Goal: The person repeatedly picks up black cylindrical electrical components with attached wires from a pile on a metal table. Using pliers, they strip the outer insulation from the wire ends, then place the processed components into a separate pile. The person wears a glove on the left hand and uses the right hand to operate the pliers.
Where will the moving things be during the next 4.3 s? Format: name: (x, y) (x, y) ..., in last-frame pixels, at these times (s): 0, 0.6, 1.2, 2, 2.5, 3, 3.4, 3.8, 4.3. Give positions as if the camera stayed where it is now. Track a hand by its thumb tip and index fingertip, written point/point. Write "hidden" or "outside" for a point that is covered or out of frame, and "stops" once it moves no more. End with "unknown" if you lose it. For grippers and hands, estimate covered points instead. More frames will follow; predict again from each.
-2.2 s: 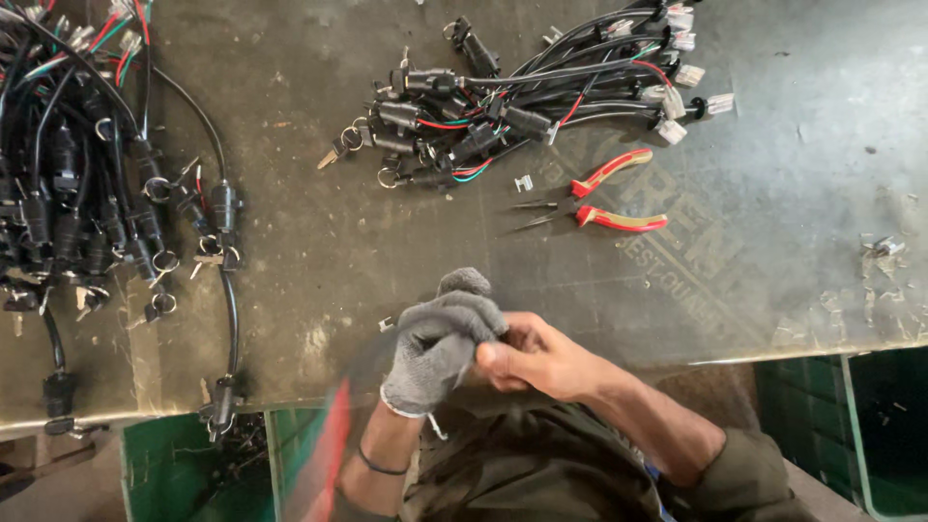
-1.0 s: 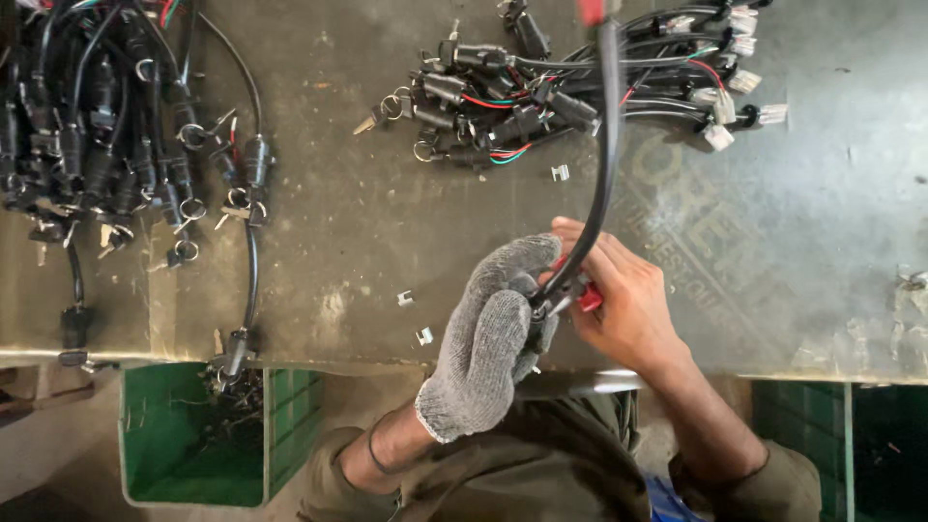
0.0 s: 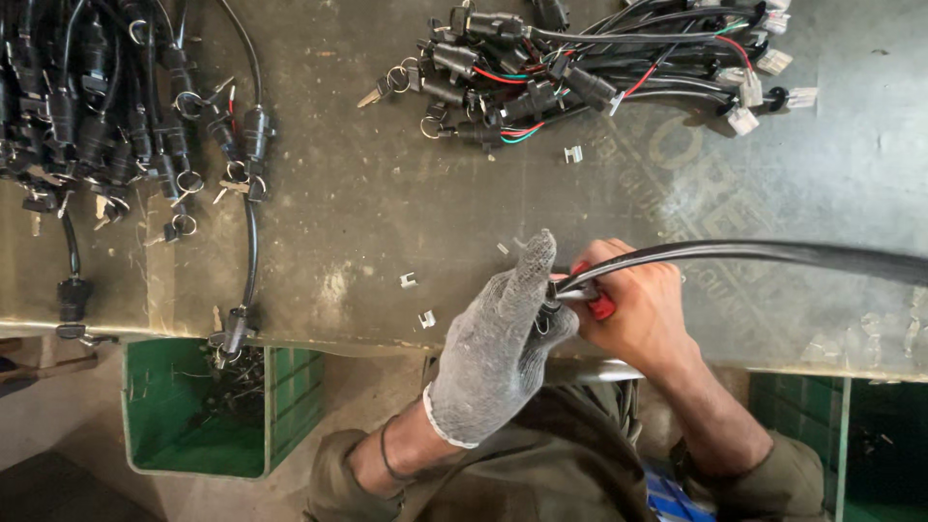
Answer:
red and yellow pliers: (592, 293) (584, 291) (580, 275) (605, 227) (629, 228) (612, 291) (600, 289) (621, 288) (601, 286)
black key switch with cable: (548, 300) (542, 289) (536, 273) hidden hidden hidden hidden hidden hidden
black key switch with cable: (493, 25) (493, 25) (493, 25) (553, 53) (511, 256) (572, 322) (563, 306) (574, 318) (558, 285)
left hand: (571, 325)/(549, 243) (564, 319)/(542, 238) (553, 295)/(528, 219) (486, 202)/(447, 130) (522, 271)/(522, 233) (573, 347)/(582, 253) (568, 327)/(570, 251) (580, 341)/(584, 260) (567, 304)/(554, 233)
right hand: (574, 297)/(586, 278) (566, 298)/(572, 267) (570, 281)/(581, 254) (617, 83)/(584, 75) (608, 256)/(636, 209) (594, 298)/(591, 260) (586, 303)/(590, 272) (568, 268)/(599, 260) (581, 292)/(600, 273)

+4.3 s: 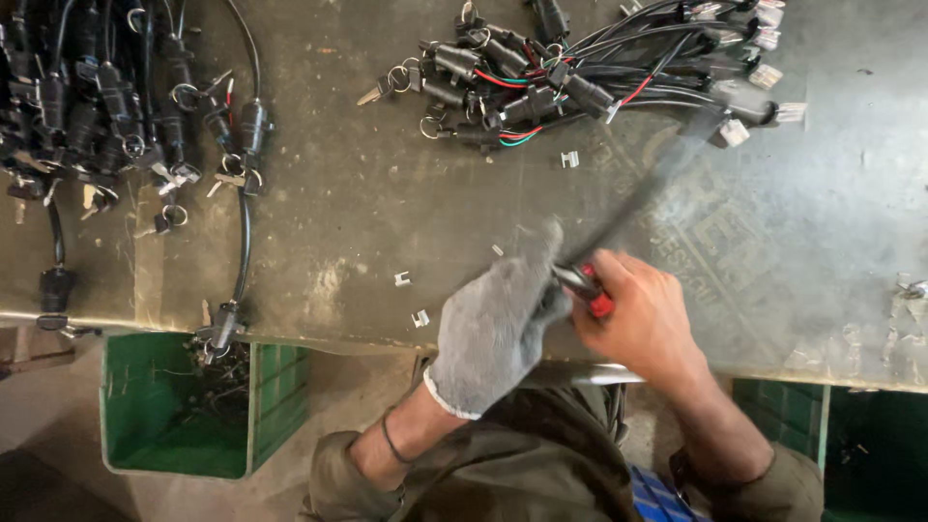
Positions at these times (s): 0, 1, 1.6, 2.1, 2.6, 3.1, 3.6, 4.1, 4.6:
red and yellow pliers: (593, 290) (614, 200) stops
black key switch with cable: hidden hidden (628, 288) (629, 279) (631, 406) (526, 249) (566, 274) (572, 278) (551, 287)
left hand: (559, 307)/(548, 235) (518, 194)/(469, 110) (544, 296)/(550, 261) (463, 281)/(501, 278) (648, 419)/(658, 413) (503, 247)/(528, 221) (541, 293)/(515, 246) (546, 296)/(549, 265) (540, 322)/(561, 280)
right hand: (573, 296)/(592, 278) (717, 47)/(689, 45) (667, 280)/(602, 290) (526, 321)/(523, 301) (865, 383)/(792, 368) (554, 258)/(565, 203) (566, 293)/(560, 258) (566, 294)/(556, 271) (548, 306)/(543, 294)

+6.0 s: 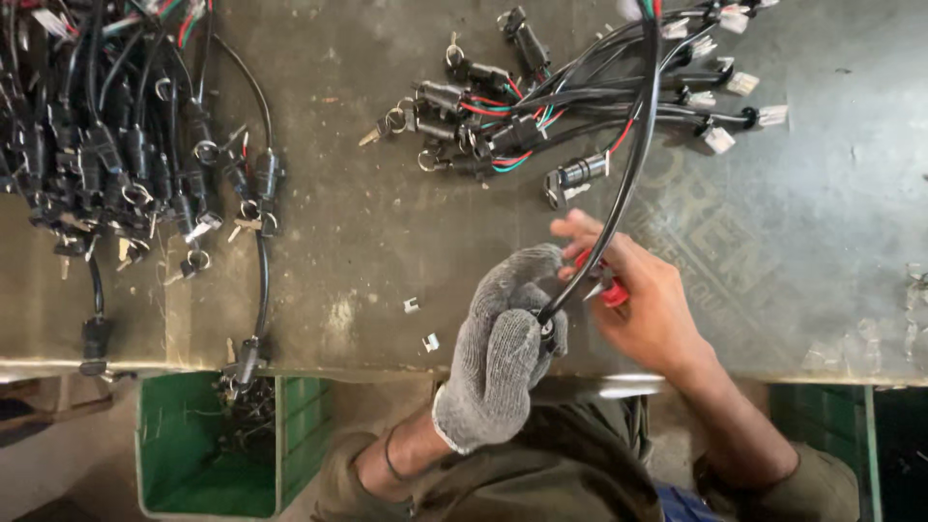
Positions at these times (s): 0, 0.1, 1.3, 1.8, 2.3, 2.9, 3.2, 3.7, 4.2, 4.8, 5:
red and yellow pliers: (602, 280) (585, 290) (598, 320) (575, 314) (576, 291) (640, 235) stops
black key switch with cable: (545, 328) (545, 328) (543, 324) (530, 317) (529, 297) (244, 112) stops
black key switch with cable: (581, 171) (581, 171) (581, 171) (581, 171) (569, 168) (554, 164) (549, 260) (575, 328) (608, 301) (545, 295) (567, 275)
left hand: (536, 324)/(548, 278) (538, 327)/(545, 273) (544, 334)/(537, 273) (547, 356)/(534, 272) (533, 317)/(515, 242) (562, 228)/(525, 130) (573, 248)/(576, 229) (570, 314)/(586, 288) (598, 347)/(600, 331) (544, 285)/(573, 268) (545, 272)/(550, 245)
right hand: (598, 297)/(583, 254) (579, 289)/(578, 270) (581, 320)/(600, 304) (560, 308)/(568, 290) (568, 295)/(582, 268) (642, 153)/(616, 133) (673, 190)/(660, 188) (566, 342)/(534, 326) (566, 322)/(592, 276) (675, 224)/(691, 169) (560, 304)/(594, 258)

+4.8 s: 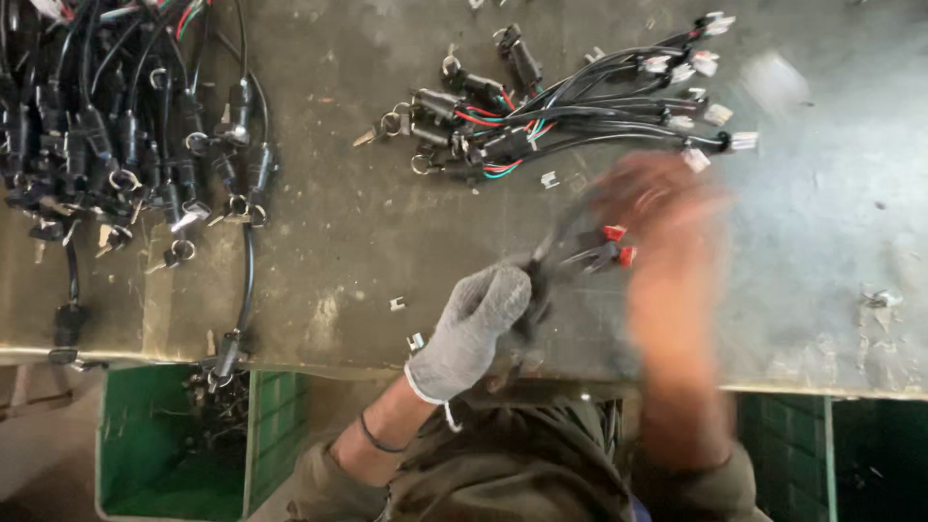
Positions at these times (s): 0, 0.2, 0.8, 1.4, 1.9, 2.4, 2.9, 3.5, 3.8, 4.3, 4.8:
red and yellow pliers: (618, 246) (618, 246) (618, 246) (618, 246) (618, 246) (618, 246) (620, 247) (576, 302) (576, 302) (564, 316) (573, 322)
black key switch with cable: (528, 297) (549, 280) (563, 290) (559, 295) (538, 287) (527, 304) (500, 274) (533, 322) (528, 323) (519, 315) (525, 315)
left hand: (527, 288)/(556, 274) (529, 277)/(534, 252) (538, 310)/(524, 268) (538, 306)/(536, 263) (531, 321)/(540, 277) (523, 304)/(537, 293) (502, 287)/(512, 264) (520, 318)/(531, 265) (534, 355)/(536, 267) (538, 341)/(516, 262) (528, 332)/(519, 269)
right hand: (652, 237)/(668, 186) (541, 311)/(576, 267) (559, 302)/(564, 268) (560, 309)/(537, 286) (532, 302)/(517, 299) (534, 310)/(521, 289) (604, 281)/(625, 219) (544, 302)/(568, 283) (548, 304)/(568, 286) (548, 318)/(554, 291) (565, 323)/(575, 303)

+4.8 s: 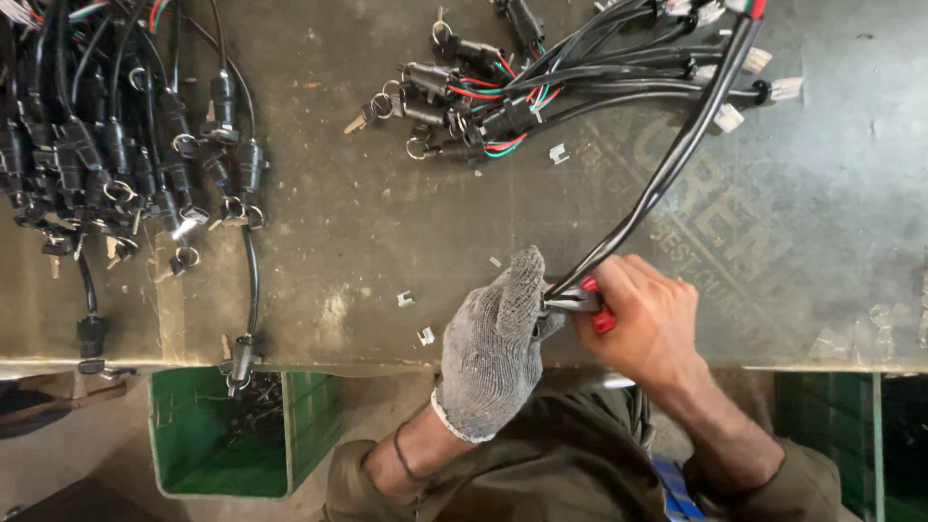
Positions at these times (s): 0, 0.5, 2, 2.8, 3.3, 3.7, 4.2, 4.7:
red and yellow pliers: (594, 303) (579, 290) (622, 203) stops
black key switch with cable: hidden hidden (506, 290) (602, 282) (611, 364) (538, 302) (563, 260) (584, 274)
left hand: (546, 318)/(532, 255) (557, 348)/(553, 267) (550, 284)/(556, 277) (483, 285)/(513, 268) (637, 379)/(646, 339) (537, 304)/(553, 306) (522, 273)/(525, 246) (567, 300)/(553, 249)
right hand: (587, 304)/(596, 283) (559, 296)/(564, 273) (638, 165)/(664, 158) (528, 318)/(530, 315) (834, 274)/(866, 273) (767, 157)/(814, 50) (570, 274)/(556, 243) (571, 290)/(571, 257)

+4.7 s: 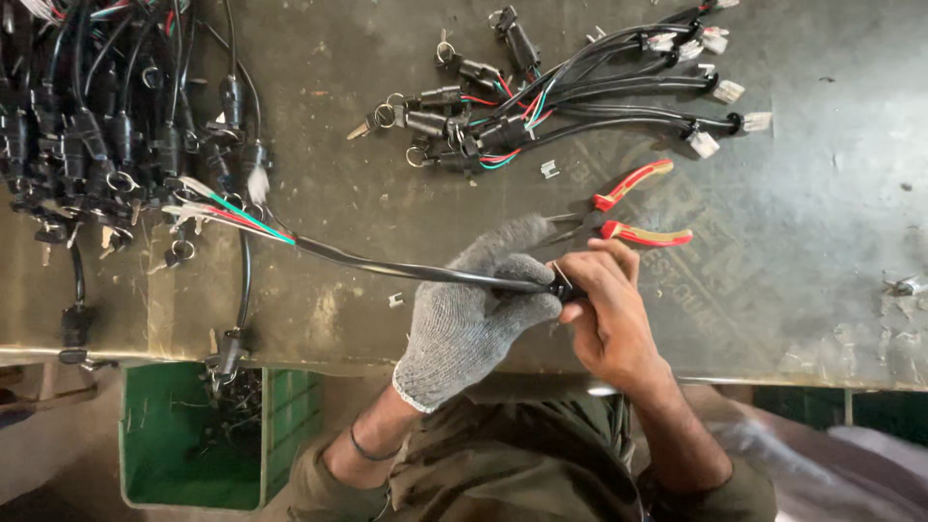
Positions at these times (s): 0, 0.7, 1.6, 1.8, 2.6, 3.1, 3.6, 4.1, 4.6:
red and yellow pliers: (606, 218) (606, 218) (606, 218) (616, 226) (576, 295) (572, 304) (574, 308) (562, 304) (570, 313)
black key switch with cable: (568, 284) (557, 309) (485, 250) (502, 263) (522, 315) (513, 313) (520, 312) (515, 305) (525, 332)
left hand: (551, 307)/(539, 259) (543, 327)/(556, 278) (483, 255)/(498, 224) (497, 270)/(513, 250) (533, 344)/(526, 251) (526, 327)/(513, 259) (522, 324)/(517, 264) (518, 321)/(513, 255) (533, 360)/(546, 278)
right hand: (555, 300)/(557, 268) (552, 308)/(541, 310) (554, 289)/(587, 202) (598, 251)/(628, 202) (538, 292)/(563, 276) (558, 319)/(577, 289) (564, 317)/(579, 298) (544, 318)/(560, 292) (538, 312)/(549, 283)

